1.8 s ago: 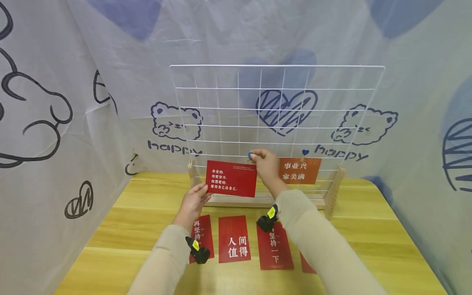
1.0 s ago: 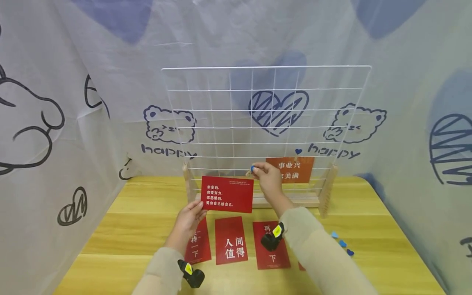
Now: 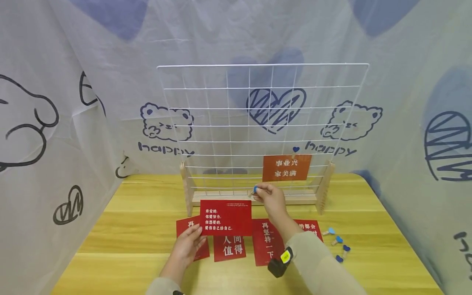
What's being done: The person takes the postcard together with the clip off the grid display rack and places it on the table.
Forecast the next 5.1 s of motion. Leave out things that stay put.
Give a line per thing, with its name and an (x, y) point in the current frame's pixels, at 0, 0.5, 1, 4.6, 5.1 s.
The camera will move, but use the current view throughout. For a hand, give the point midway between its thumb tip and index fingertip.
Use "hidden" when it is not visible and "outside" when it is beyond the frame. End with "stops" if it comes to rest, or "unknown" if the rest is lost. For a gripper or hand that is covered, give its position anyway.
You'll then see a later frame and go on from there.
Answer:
red postcard with four lines of small text: (226, 217) (225, 225) (224, 240) hidden hidden
wooden clip with light blue heart: (254, 191) (263, 200) (277, 214) (341, 278) (342, 279)
left hand: (204, 221) (203, 230) (202, 243) unknown
right hand: (253, 185) (261, 195) (274, 206) (337, 271) (338, 270)

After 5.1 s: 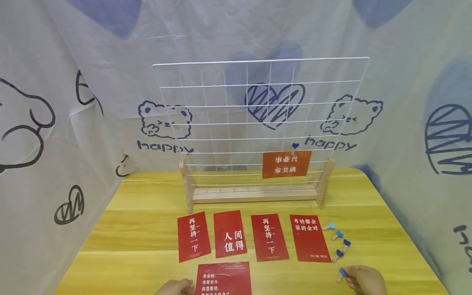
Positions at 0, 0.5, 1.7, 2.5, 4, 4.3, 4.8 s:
right hand: (339, 264) (340, 257) (317, 226) (304, 198) (293, 146) stops

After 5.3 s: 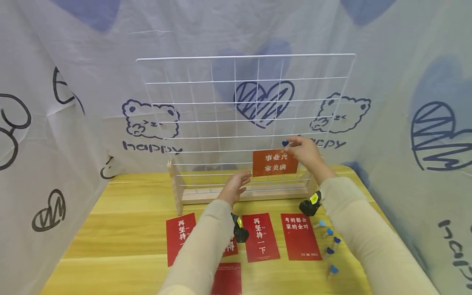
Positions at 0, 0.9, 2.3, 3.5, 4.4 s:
orange postcard with white text: (275, 162) (275, 162) (275, 163) (273, 166) (269, 176)

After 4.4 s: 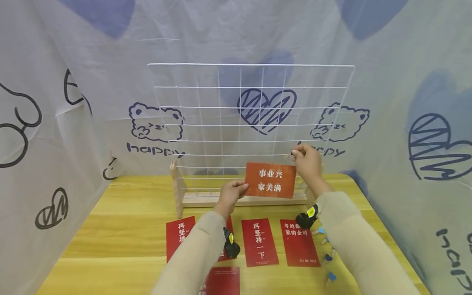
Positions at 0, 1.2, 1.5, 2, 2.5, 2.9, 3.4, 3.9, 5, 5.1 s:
orange postcard with white text: (270, 180) (268, 213) (266, 218) (264, 233) (265, 247) (268, 260) (271, 272) (273, 280) (277, 289) (277, 290)
wooden clip with dark blue heart: (293, 154) (303, 185) (305, 193) (311, 211) (316, 235) (322, 256) (323, 276) (320, 288) (320, 293) (320, 293)
left hand: (246, 181) (242, 212) (241, 219) (238, 231) (239, 245) (243, 256) (245, 267) (248, 274) unknown
right hand: (289, 151) (299, 180) (300, 186) (308, 206) (313, 226) (317, 246) (318, 266) (316, 276) (313, 282) (313, 282)

